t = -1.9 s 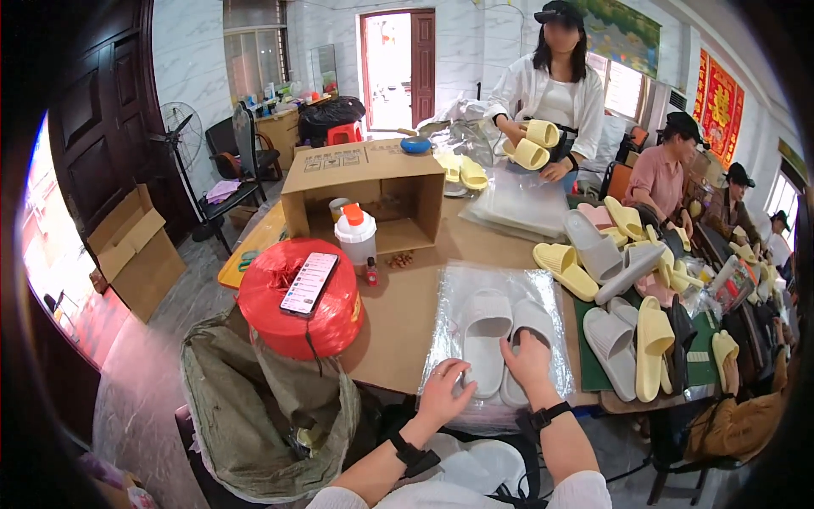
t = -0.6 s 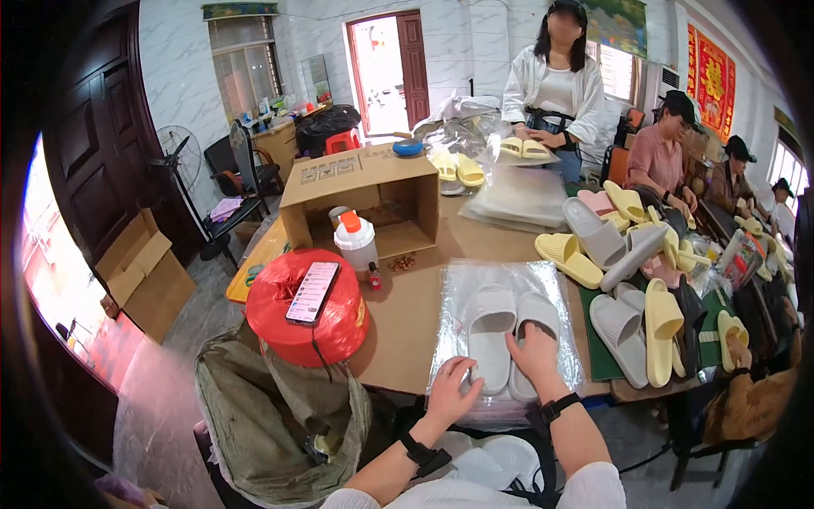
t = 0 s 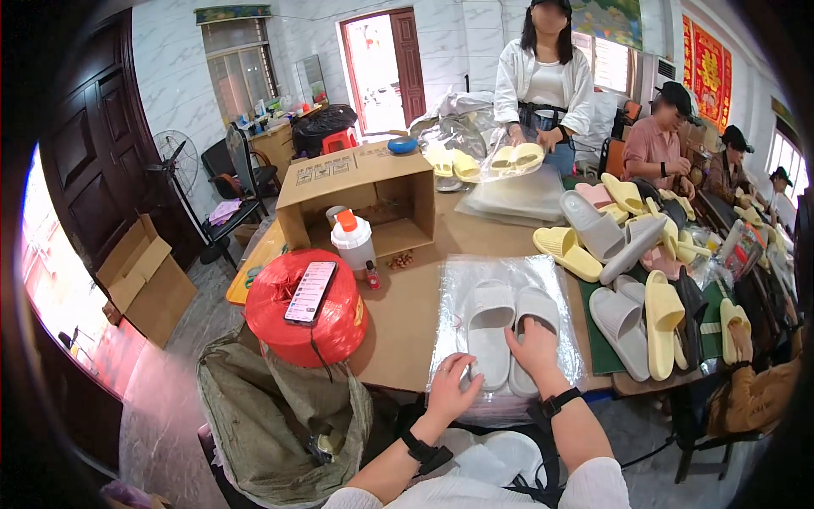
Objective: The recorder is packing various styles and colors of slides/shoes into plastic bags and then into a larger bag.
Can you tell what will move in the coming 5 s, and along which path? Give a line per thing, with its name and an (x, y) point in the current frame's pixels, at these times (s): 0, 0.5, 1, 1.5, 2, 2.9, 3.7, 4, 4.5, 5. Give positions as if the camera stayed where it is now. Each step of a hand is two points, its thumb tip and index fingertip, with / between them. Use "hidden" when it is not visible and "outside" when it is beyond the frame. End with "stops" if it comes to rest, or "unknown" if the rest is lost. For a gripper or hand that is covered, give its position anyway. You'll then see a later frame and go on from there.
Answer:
pair of white slides: (511, 333) (512, 334) (498, 334) (498, 334) (498, 334) (513, 333) (614, 364) (604, 389) (602, 390) (545, 416)
left hand: (481, 377)/(473, 360) (481, 377)/(474, 360) (479, 379)/(472, 361) (485, 384)/(477, 362) (485, 385)/(476, 364) (482, 388)/(460, 350) (498, 383)/(501, 367) (495, 366)/(497, 361) (500, 382)/(503, 367) (500, 363)/(499, 358)
right hand: (508, 331)/(524, 328) (509, 331)/(526, 327) (496, 429)/(438, 453) (465, 404)/(424, 443) (420, 216)/(428, 231) (506, 325)/(524, 326) (623, 375)/(626, 373) (612, 397)/(618, 382) (609, 398)/(617, 386) (555, 426)/(567, 421)

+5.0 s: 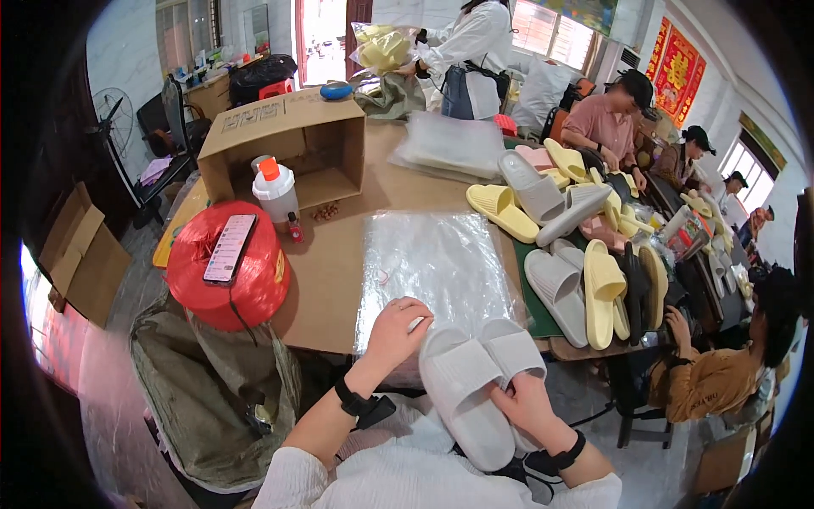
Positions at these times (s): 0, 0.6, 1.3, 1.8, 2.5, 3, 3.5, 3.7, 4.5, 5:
pair of white slides: (481, 382) (437, 300) (428, 296) (428, 296) (428, 296) (430, 301) (438, 299) (436, 283) (342, 300) (189, 392)
clear plastic bag: (435, 286) (435, 290) (433, 298) (433, 298) (433, 288) (432, 288) (437, 286) (433, 281) (351, 293) (188, 393)
left hand: (430, 323)/(428, 318) (448, 345)/(459, 337) (368, 374)/(373, 342) (369, 372)/(371, 371) (372, 334)/(362, 340) (390, 330)/(369, 325) (401, 326)/(392, 321) (407, 326)/(402, 310) (344, 393)/(330, 358) (211, 402)/(192, 389)
right hand: (491, 391)/(504, 386) (436, 318)/(452, 311) (526, 349)/(522, 332) (512, 353)/(511, 351) (473, 344)/(476, 334) (469, 342)/(475, 336) (473, 341)/(478, 336) (474, 341)/(482, 325) (461, 368)/(461, 341) (465, 342)/(468, 333)

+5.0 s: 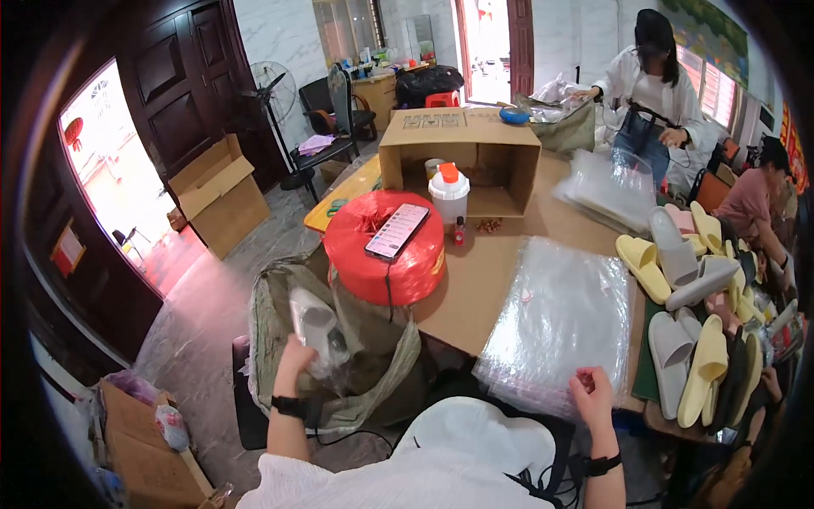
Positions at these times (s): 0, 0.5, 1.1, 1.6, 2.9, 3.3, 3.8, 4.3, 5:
pair of white slides: (318, 333) (351, 372) stops
clear plastic bag: (318, 333) (351, 372) stops
left hand: (317, 353)/(302, 336) (330, 341)/(307, 326) (392, 268)/(358, 232) (391, 281)/(376, 252) (447, 295)/(431, 252) (520, 356)/(515, 310) (520, 360)/(517, 325) (514, 368)/(512, 330) (514, 371)/(512, 331)
right hand: (576, 380)/(582, 373) (579, 379)/(583, 375) (575, 382)/(580, 378) (575, 381)/(580, 377) (575, 379)/(579, 375) (603, 383)/(622, 366) (661, 279)/(674, 267) (667, 174)/(694, 183) (639, 232)/(665, 198)

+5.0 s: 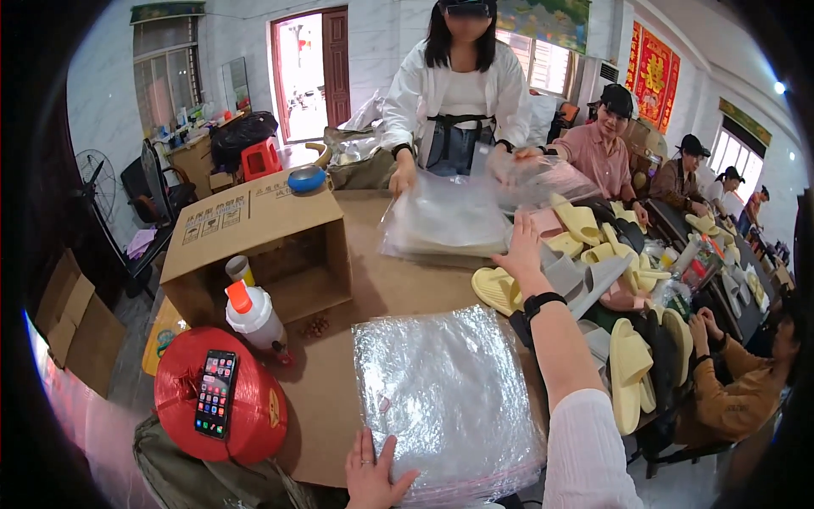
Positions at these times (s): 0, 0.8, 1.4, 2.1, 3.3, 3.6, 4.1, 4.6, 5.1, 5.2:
stack of clear plastic bags: hidden (451, 212) (451, 212) (506, 269) (449, 252) (445, 265) (443, 272) (419, 325) (413, 356) (406, 359)
loose clear plastic bag: hidden hidden hidden (555, 351) (571, 342) (536, 366) (487, 426) (477, 456) (459, 476) (441, 479)
left hand: (414, 473)/(391, 438) (414, 474)/(392, 439) (414, 472)/(394, 436) (379, 299)/(404, 304) (409, 342)/(403, 327) (433, 368)/(435, 356) (426, 352)/(431, 340) (394, 374)/(396, 365) (365, 402)/(370, 398) (356, 411)/(365, 403)
right hand: (497, 259)/(520, 212) (493, 263)/(513, 231) (508, 233)/(528, 220) (521, 256)/(505, 233) (585, 260)/(550, 247) (549, 281)/(534, 271) (508, 331)/(506, 316) (488, 384)/(490, 371) (522, 449)/(495, 448) (529, 464)/(505, 461)

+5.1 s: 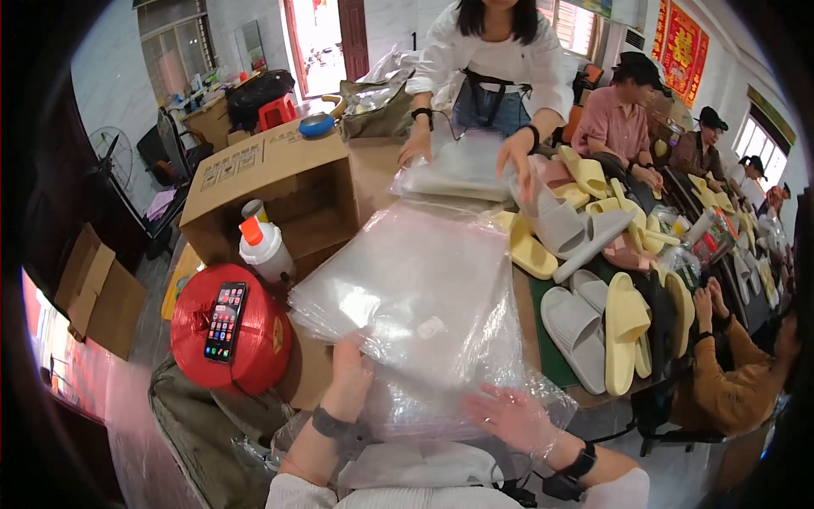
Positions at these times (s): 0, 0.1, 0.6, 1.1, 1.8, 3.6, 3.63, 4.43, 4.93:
stack of clear plastic bags: (413, 293) (406, 295) (402, 300) (351, 253) (302, 367) (441, 340) (440, 338) (402, 383) (385, 388)
loose clear plastic bag: (445, 414) (428, 416) (436, 417) (619, 301) (635, 321) (471, 320) (470, 318) (426, 310) (449, 301)
left hand: (363, 333)/(367, 330) (353, 342)/(362, 334) (360, 325)/(346, 308) (284, 229)/(289, 204) (288, 193)/(294, 178) (380, 327)/(386, 336) (385, 325)/(387, 333) (330, 426)/(322, 416) (335, 422)/(333, 405)
right hand: (509, 391)/(483, 388) (515, 409)/(493, 404) (500, 428)/(489, 413) (643, 376)/(647, 363) (646, 385)/(651, 374) (501, 336)/(520, 322) (500, 337)/(519, 323) (468, 356)/(488, 322) (436, 377)/(452, 336)

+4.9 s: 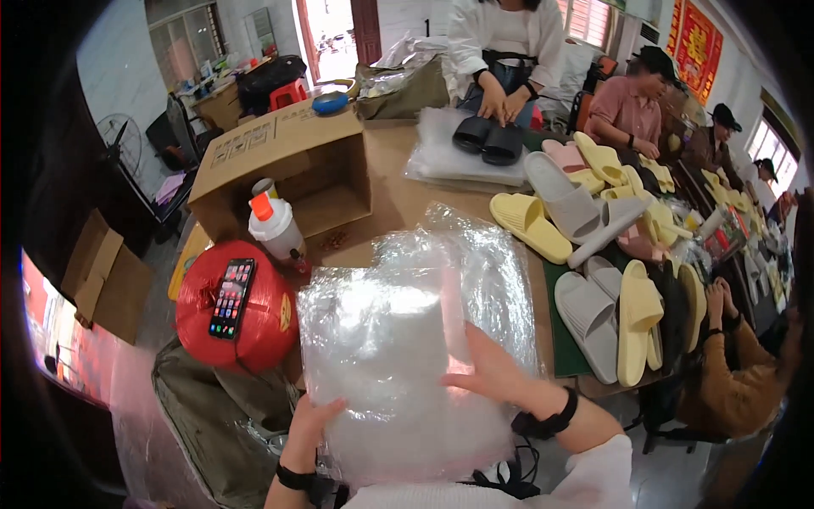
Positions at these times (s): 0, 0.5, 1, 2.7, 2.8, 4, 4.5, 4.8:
stack of clear plastic bags: (394, 369) (402, 367) (421, 305) (447, 316) stops
loose clear plastic bag: (464, 280) (497, 235) (676, 211) (595, 284) (593, 284) (462, 320) (451, 325) (450, 339)
left hand: (342, 403)/(340, 386) (339, 406)/(333, 386) (353, 336)/(365, 308) (391, 338)/(398, 328) (392, 333)/(401, 323) (442, 390)/(438, 348) (445, 387)/(441, 356) (455, 393)/(446, 351)
right hand: (448, 359)/(466, 316) (494, 267)/(498, 268) (679, 281)/(675, 268) (627, 306)/(623, 301) (624, 305)/(620, 300) (519, 345)/(520, 343) (532, 329)/(528, 346) (527, 337)/(516, 342)

